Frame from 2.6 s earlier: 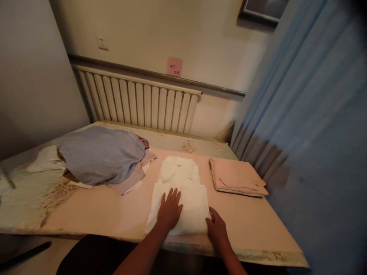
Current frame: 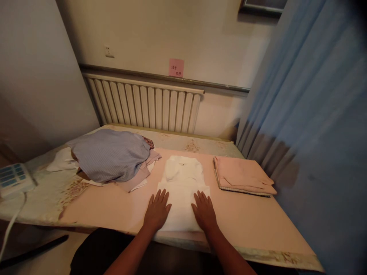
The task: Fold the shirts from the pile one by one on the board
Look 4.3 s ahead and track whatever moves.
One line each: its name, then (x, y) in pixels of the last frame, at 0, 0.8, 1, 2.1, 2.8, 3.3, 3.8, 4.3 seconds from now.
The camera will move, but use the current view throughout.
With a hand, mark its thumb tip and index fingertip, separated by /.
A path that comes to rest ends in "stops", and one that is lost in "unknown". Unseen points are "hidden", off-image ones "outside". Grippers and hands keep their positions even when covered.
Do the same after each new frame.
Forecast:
left hand: (169, 205)/(169, 193) (191, 213)/(193, 202) (189, 214)/(192, 202) (178, 206)/(178, 194) (172, 203)/(172, 191) stops

